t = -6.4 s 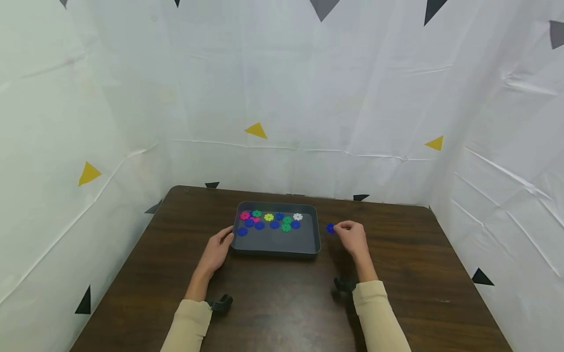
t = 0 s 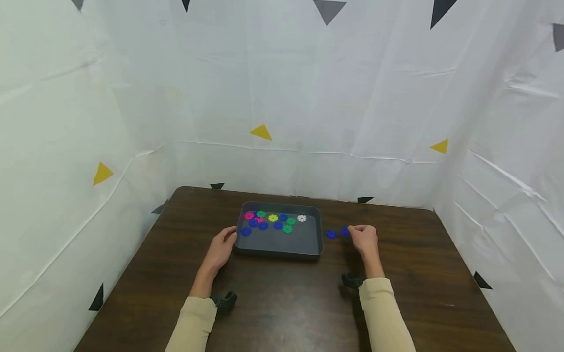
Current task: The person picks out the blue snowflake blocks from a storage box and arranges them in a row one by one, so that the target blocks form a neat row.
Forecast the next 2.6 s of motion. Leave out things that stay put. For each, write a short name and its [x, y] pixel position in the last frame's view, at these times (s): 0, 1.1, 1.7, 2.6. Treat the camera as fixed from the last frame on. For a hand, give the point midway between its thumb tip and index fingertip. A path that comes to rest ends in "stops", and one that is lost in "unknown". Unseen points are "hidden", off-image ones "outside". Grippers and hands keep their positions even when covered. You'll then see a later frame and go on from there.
right hand: [349, 227] [347, 232] [347, 231] [339, 217]

